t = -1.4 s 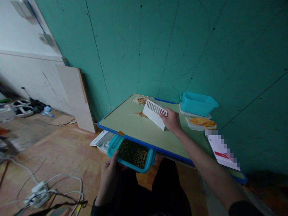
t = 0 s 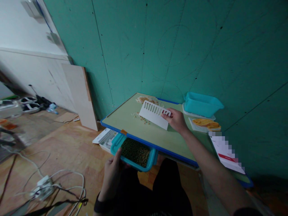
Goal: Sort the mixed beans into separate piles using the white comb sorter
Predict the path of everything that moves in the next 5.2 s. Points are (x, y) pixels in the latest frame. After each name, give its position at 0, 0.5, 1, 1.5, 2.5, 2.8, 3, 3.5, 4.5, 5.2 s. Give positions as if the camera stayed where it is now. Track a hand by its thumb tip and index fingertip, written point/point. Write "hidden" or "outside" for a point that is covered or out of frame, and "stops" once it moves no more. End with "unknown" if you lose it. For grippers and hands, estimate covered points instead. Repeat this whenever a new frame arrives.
white slotted comb sorter: (154, 114) (163, 120) (154, 128) (154, 114) (152, 118) (151, 123) (149, 130) (176, 153) (138, 131) (144, 110)
teal container of green and yellow beans: (134, 152) (134, 152) (134, 152) (133, 152) (133, 152) (132, 152) (133, 151) (134, 154) (128, 152) (130, 152)
left hand: (125, 148)/(125, 162) (123, 149)/(122, 161) (123, 147)/(124, 159) (123, 148)/(123, 159) (122, 147)/(123, 160) (123, 148)/(123, 160) (123, 147)/(123, 160) (125, 151)/(125, 164) (116, 146)/(118, 158) (120, 146)/(121, 161)
right hand: (161, 115)/(162, 115) (171, 120)/(172, 122) (162, 131)/(161, 132) (161, 114)/(162, 114) (160, 119)/(161, 119) (159, 125)/(160, 126) (158, 130)/(158, 131) (188, 164)/(182, 163) (149, 132)/(146, 132) (149, 111)/(150, 110)

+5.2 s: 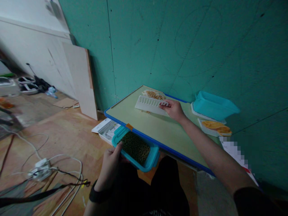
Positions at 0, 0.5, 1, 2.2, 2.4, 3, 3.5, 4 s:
white slotted comb sorter: (152, 105) (151, 106) (150, 110) (156, 123) (156, 132) (154, 119) (154, 105) (151, 107)
small pile of yellow beans: (147, 112) (146, 114) (145, 118) (148, 109) (148, 109) (148, 109) (148, 109) (147, 114)
left hand: (126, 141)/(124, 156) (126, 142)/(125, 156) (126, 141)/(124, 157) (126, 139)/(126, 153) stops
right hand: (158, 106)/(159, 105) (157, 107)/(158, 106) (157, 111)/(158, 109) (166, 125)/(165, 124) (170, 136)/(163, 135) (166, 123)/(164, 121) (160, 106)/(160, 105) (158, 108)/(159, 106)

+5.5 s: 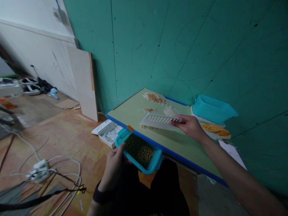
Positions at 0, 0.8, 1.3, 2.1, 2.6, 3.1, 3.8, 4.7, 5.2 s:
white slotted comb sorter: (161, 122) (176, 143) (167, 127) (159, 132) (152, 141) (153, 138) (126, 109) (140, 115) (153, 114)
teal container of green and yellow beans: (138, 151) (139, 150) (139, 149) (139, 150) (139, 150) (139, 150) (135, 157) (138, 152) (140, 150)
right hand: (169, 123)/(170, 123) (190, 152)/(185, 149) (178, 134)/(174, 132) (171, 138)/(165, 137) (170, 148)/(159, 146) (167, 145)/(158, 143) (117, 114)/(119, 106) (135, 122)/(134, 113) (155, 122)/(149, 114)

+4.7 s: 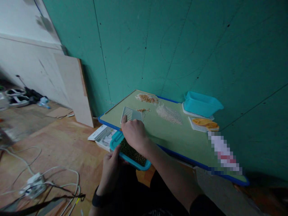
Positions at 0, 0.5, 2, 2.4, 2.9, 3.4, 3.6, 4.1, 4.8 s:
white slotted comb sorter: (131, 116) (144, 114) (152, 107) (150, 107) (146, 105) (145, 113) (145, 116) (147, 116) (131, 113)
small pile of yellow beans: (142, 110) hidden (141, 111) (141, 112) (140, 112) (138, 117) (138, 120) (135, 123) (135, 123)
left hand: (122, 144)/(122, 157) (122, 144)/(122, 158) (121, 143)/(123, 156) (122, 143)/(122, 156) (120, 141)/(121, 155) (120, 140)/(121, 154) (120, 141)/(122, 155) (120, 142)/(122, 155) (116, 141)/(118, 155)
right hand: (127, 123)/(125, 115) (146, 122)/(141, 114) (157, 106)/(157, 106) (155, 105)/(156, 106) (151, 105)/(152, 106) (152, 113)/(153, 114) (153, 116)/(154, 117) (157, 117)/(157, 118) (138, 113)/(139, 116)

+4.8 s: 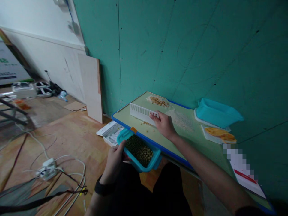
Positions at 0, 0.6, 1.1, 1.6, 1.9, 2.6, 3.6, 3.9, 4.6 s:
white slotted comb sorter: (144, 114) (144, 117) (141, 120) (149, 127) (149, 136) (150, 118) (146, 121) (147, 124) (155, 124)
small pile of yellow beans: (146, 124) (146, 124) (146, 124) (146, 124) (146, 124) (146, 124) (141, 129) hidden hidden
left hand: (127, 140)/(127, 153) (125, 140)/(124, 154) (124, 139)/(124, 152) (126, 141)/(126, 154) (131, 144)/(132, 158) stops
right hand: (150, 115)/(151, 118) (151, 118)/(151, 119) (149, 121)/(149, 123) (158, 129)/(156, 129) (159, 141)/(155, 139) (158, 120)/(157, 120) (154, 123)/(154, 123) (157, 125)/(156, 126) (166, 127)/(164, 126)

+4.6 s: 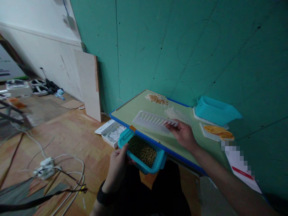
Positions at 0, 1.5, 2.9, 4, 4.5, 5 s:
white slotted comb sorter: (154, 122) (184, 121) (178, 123) (170, 121) (169, 122) (167, 124)
teal container of green and yellow beans: (141, 151) (145, 156) (143, 153) stops
small pile of yellow beans: hidden (152, 123) (152, 123) (152, 123) (153, 126) (153, 129)
left hand: (131, 142)/(131, 157) (132, 147)/(134, 165) (133, 145)/(132, 160) stops
right hand: (165, 125)/(163, 124) (193, 124)/(193, 129) (187, 127)/(185, 126) (180, 123)/(179, 122) (180, 124)/(179, 125) (178, 125)/(178, 126)

